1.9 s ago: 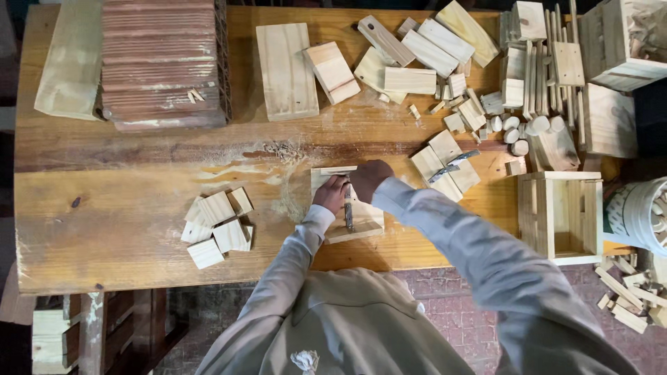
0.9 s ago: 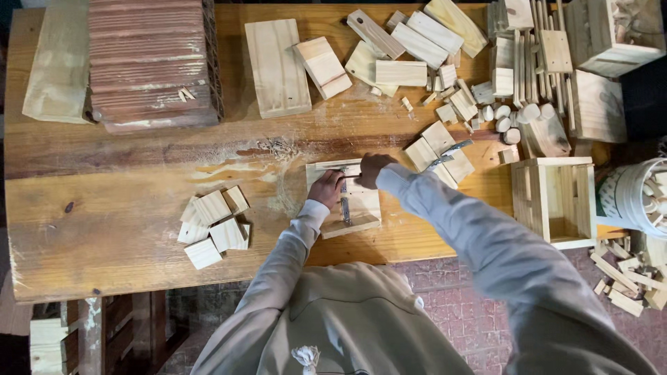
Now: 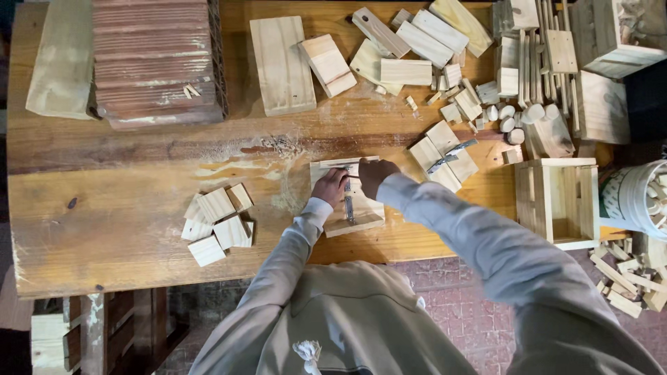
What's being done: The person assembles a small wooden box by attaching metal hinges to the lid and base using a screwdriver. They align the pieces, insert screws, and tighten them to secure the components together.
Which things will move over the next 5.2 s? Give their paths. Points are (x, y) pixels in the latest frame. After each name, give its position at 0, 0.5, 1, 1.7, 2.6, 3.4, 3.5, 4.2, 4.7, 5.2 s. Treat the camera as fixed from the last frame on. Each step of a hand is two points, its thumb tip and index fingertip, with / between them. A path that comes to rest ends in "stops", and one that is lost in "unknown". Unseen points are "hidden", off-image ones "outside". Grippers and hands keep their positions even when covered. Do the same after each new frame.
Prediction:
black and yellow screwdriver: (359, 177) (358, 175) (358, 174) (364, 175) (357, 174) (361, 178) (359, 177) (350, 178) (380, 194) (398, 212)
left hand: (348, 178)/(347, 173) (348, 176)/(347, 171) (349, 176)/(347, 173) (348, 176)/(347, 171) (347, 176)/(347, 172) (347, 175)/(347, 172) (349, 176)/(348, 171) (350, 177)/(348, 172) (344, 187)/(343, 176) (329, 178)/(318, 154)
right hand: (358, 185)/(369, 165) (358, 174)/(361, 179) (373, 178)/(371, 171) (361, 189)/(377, 166) (372, 182)/(370, 173) (364, 183)/(377, 163) (376, 182)/(376, 174) (359, 184)/(362, 184) (383, 193)/(394, 205) (387, 214)/(388, 219)

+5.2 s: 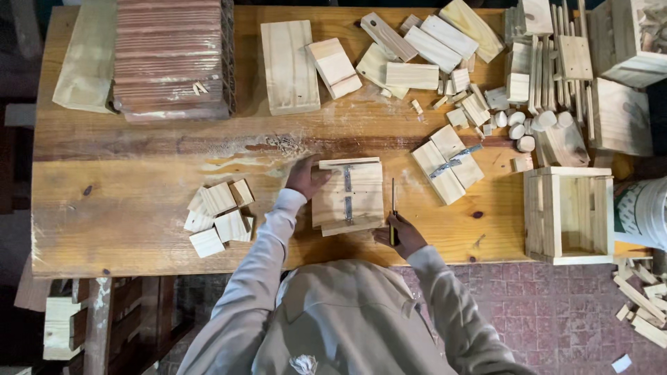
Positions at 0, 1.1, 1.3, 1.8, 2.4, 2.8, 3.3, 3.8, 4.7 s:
black and yellow screwdriver: (394, 214) (386, 179) (385, 180) (391, 183) (398, 195) stops
wooden side panel with metal bracket: (457, 156) (457, 156) (457, 156) (457, 156) (457, 156) (456, 153) (446, 157) (476, 133) (377, 129)
left hand: (331, 178)/(321, 154) (322, 189)/(311, 175) (322, 185)/(311, 174) (327, 182)/(316, 169) (376, 199)/(376, 188) (373, 191)/(379, 190) (373, 185)/(380, 186) (379, 175)/(386, 176) (365, 134)/(361, 120)
right hand: (388, 217)/(388, 222) (381, 185)/(379, 193) (379, 187)/(380, 196) (387, 190)/(389, 199) (397, 208)/(407, 198) (476, 159)/(484, 153) (449, 156)/(467, 154) (480, 136)/(495, 135) (388, 151)/(412, 126)

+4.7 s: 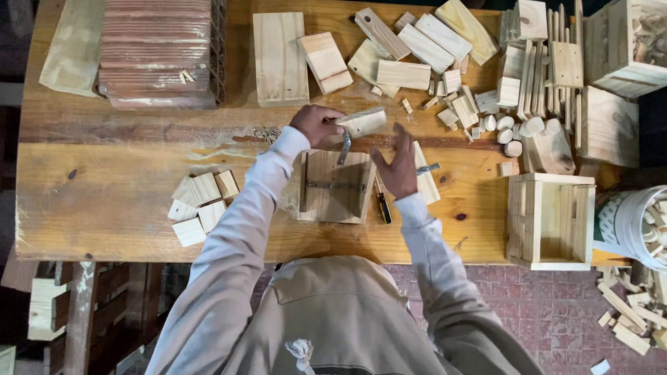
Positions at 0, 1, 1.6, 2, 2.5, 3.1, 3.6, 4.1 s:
wooden side panel with metal bracket: (361, 124) (343, 149) (334, 151) stops
left hand: (346, 129)/(343, 114) (334, 150)/(338, 140) (318, 142)/(320, 140) (297, 160)/(286, 145) (311, 158)/(299, 143) (299, 150)/(303, 145) stops
right hand: (367, 147)/(392, 123) (356, 155)/(353, 145) (354, 154)/(350, 145) (354, 154)/(351, 145) (348, 157)/(346, 148) (332, 189)/(333, 177) (334, 196)/(332, 183) (334, 198)/(332, 184)

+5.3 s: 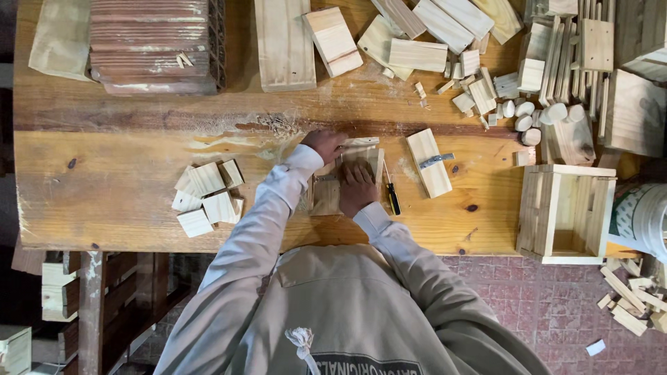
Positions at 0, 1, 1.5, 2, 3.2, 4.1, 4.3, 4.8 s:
left hand: (343, 148)/(346, 138) (343, 150)/(346, 138) (344, 150)/(346, 138) (311, 126)/(313, 121) (262, 131)/(260, 134) (284, 149)/(278, 148) (323, 163)/(323, 163) (337, 174)/(339, 172)

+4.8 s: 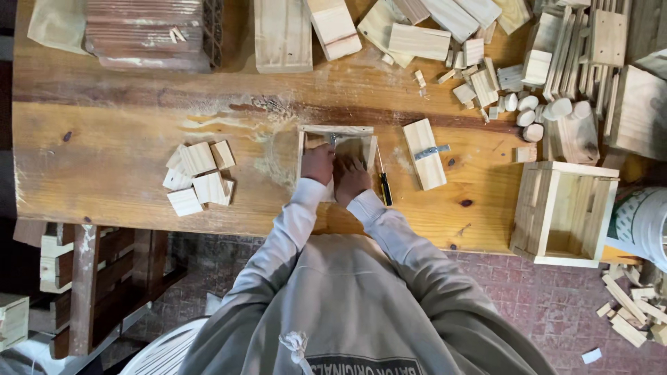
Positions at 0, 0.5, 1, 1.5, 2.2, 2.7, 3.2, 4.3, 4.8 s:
black and yellow screwdriver: (384, 178) (384, 178) (384, 178) (384, 178) (384, 178) (384, 178) (390, 182) (354, 158) (355, 158)
left hand: (329, 159)/(330, 157) (338, 151)/(343, 148) (334, 143)/(338, 142) (328, 151)/(327, 158) (329, 152)/(328, 158) (329, 155)/(329, 159) (329, 153)/(329, 159) (331, 148)/(330, 154) (331, 147)/(329, 154)
right hand: (336, 182)/(335, 166) (338, 180)/(335, 167) (337, 178)/(334, 164) (336, 177)/(332, 160) (335, 178)/(333, 161) (338, 182)/(336, 166) (383, 190)/(397, 185) (361, 163)/(362, 156) (362, 164)/(363, 156)

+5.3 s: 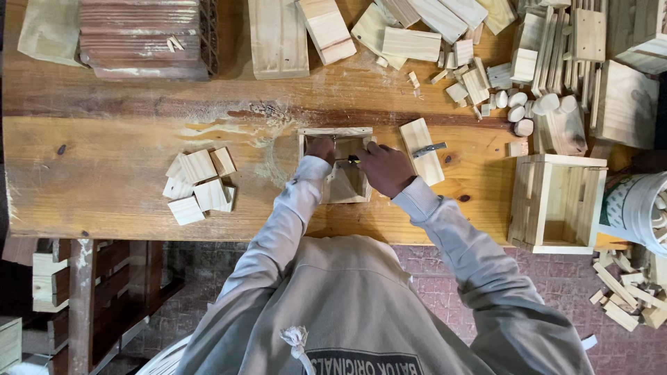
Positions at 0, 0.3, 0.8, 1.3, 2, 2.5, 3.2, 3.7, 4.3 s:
left hand: (330, 150)/(329, 156) (330, 149)/(330, 155) (332, 151)/(331, 152) (327, 149)/(331, 143) (317, 127)/(325, 123) stops
right hand: (361, 165)/(361, 158) (359, 164)/(360, 158) (346, 159)/(355, 154) (349, 152)/(355, 138) (357, 164)/(360, 162) (359, 160)/(353, 154) (362, 159)/(360, 156) (364, 163)/(365, 152) (354, 156)/(357, 168)

